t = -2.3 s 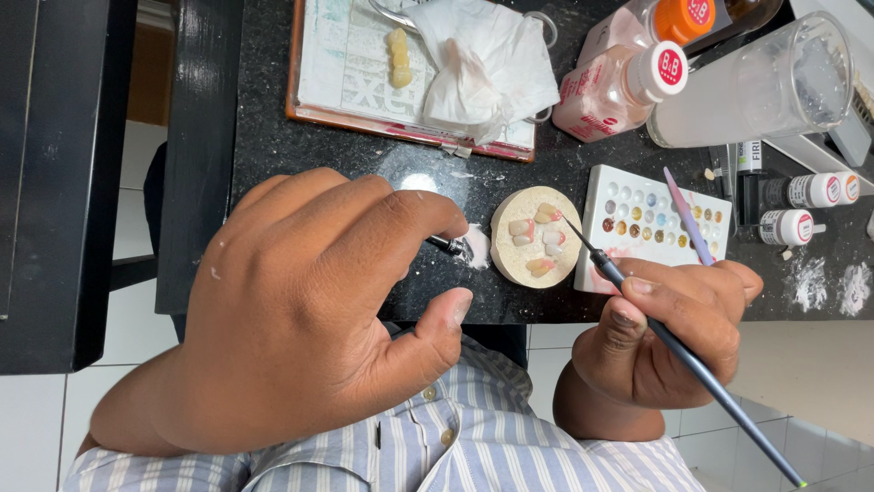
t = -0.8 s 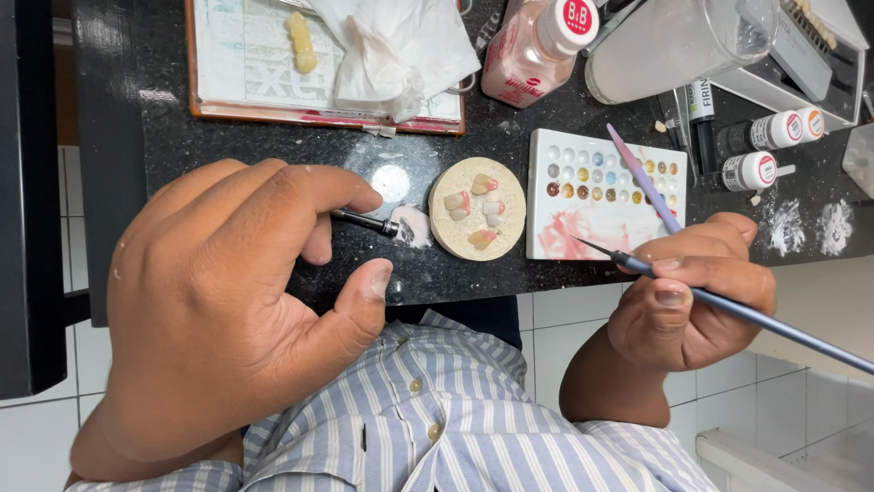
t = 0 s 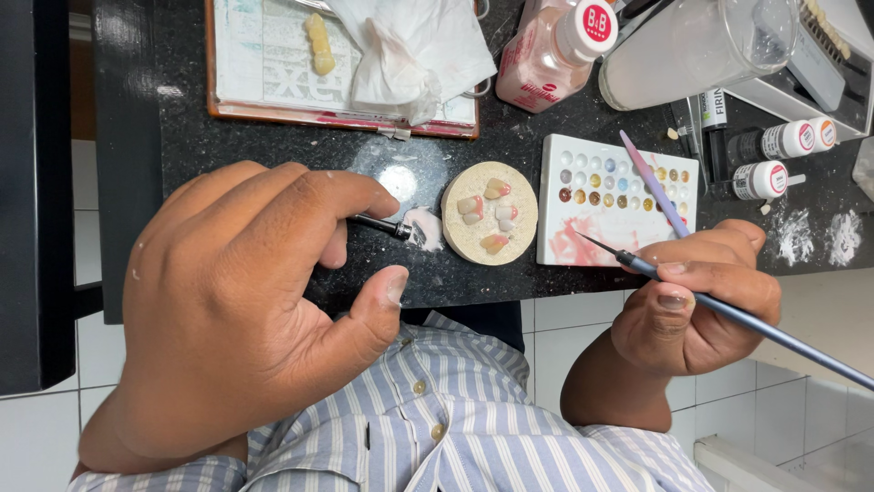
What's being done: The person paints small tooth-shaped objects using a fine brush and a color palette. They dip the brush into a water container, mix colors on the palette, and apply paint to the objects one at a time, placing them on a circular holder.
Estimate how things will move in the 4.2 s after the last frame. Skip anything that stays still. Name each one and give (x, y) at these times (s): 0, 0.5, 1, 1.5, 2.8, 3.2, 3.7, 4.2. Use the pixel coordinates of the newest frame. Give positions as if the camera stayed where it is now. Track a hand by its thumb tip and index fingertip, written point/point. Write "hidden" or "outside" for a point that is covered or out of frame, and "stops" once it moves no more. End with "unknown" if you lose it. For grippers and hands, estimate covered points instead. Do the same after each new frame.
fine paintbrush with blue-grey handle: (731, 313) (732, 312) (672, 298) (649, 287) (651, 297) (648, 301) (650, 303) (675, 310)
right hand: (666, 282)/(687, 271) (670, 285)/(694, 273) (597, 244)/(624, 236) (573, 231)/(599, 230) (569, 243)/(598, 238) (563, 248)/(595, 245) (567, 248)/(596, 246) (610, 264)/(641, 254)

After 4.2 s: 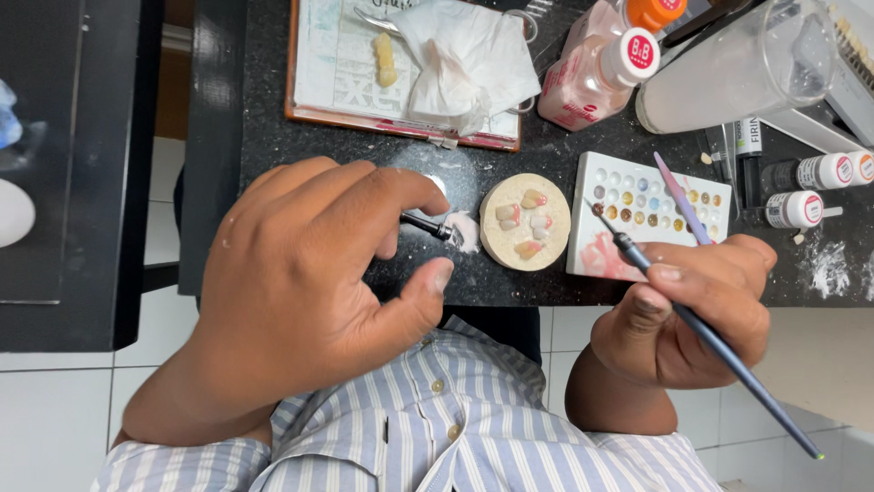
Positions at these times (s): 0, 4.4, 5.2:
fine paintbrush with blue-grey handle: (702, 329) outside (699, 371)
right hand: (641, 281)/(671, 273) outside (625, 314)/(662, 304)

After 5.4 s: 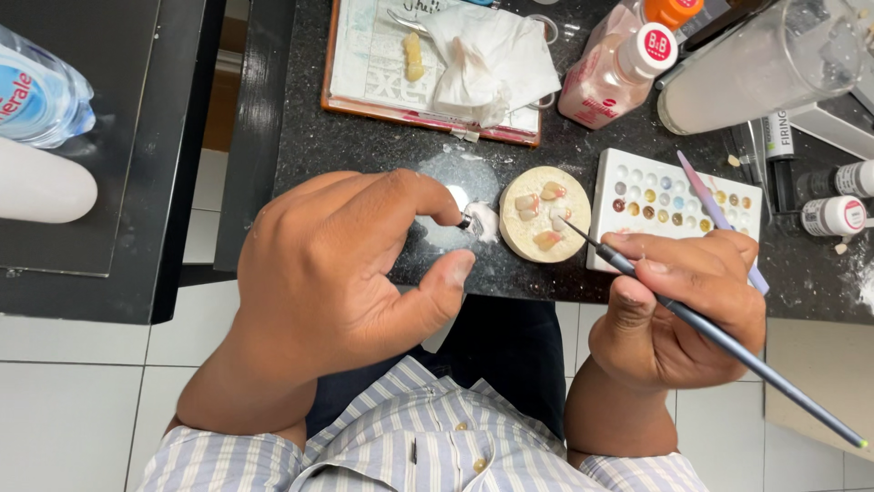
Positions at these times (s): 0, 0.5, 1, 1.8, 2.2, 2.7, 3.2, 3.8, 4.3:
fine paintbrush with blue-grey handle: (712, 331) (682, 320) (672, 319) (751, 348) (793, 314) (776, 314) (788, 322) (644, 336) (625, 307)
left hand: (472, 255)/(440, 221) (470, 258)/(438, 222) (465, 257)/(434, 219) (461, 254)/(429, 218) (467, 245)/(424, 219) (470, 247)/(427, 216) (468, 253)/(428, 224) (461, 263)/(432, 221) (452, 273)/(424, 223)
right hand: (623, 277)/(665, 273) (593, 263)/(635, 262) (581, 262)/(621, 258) (694, 306)/(728, 295) (722, 283)/(759, 279) (693, 272)/(729, 270) (721, 289)/(758, 281) (589, 276)/(633, 282) (576, 250)/(620, 258)

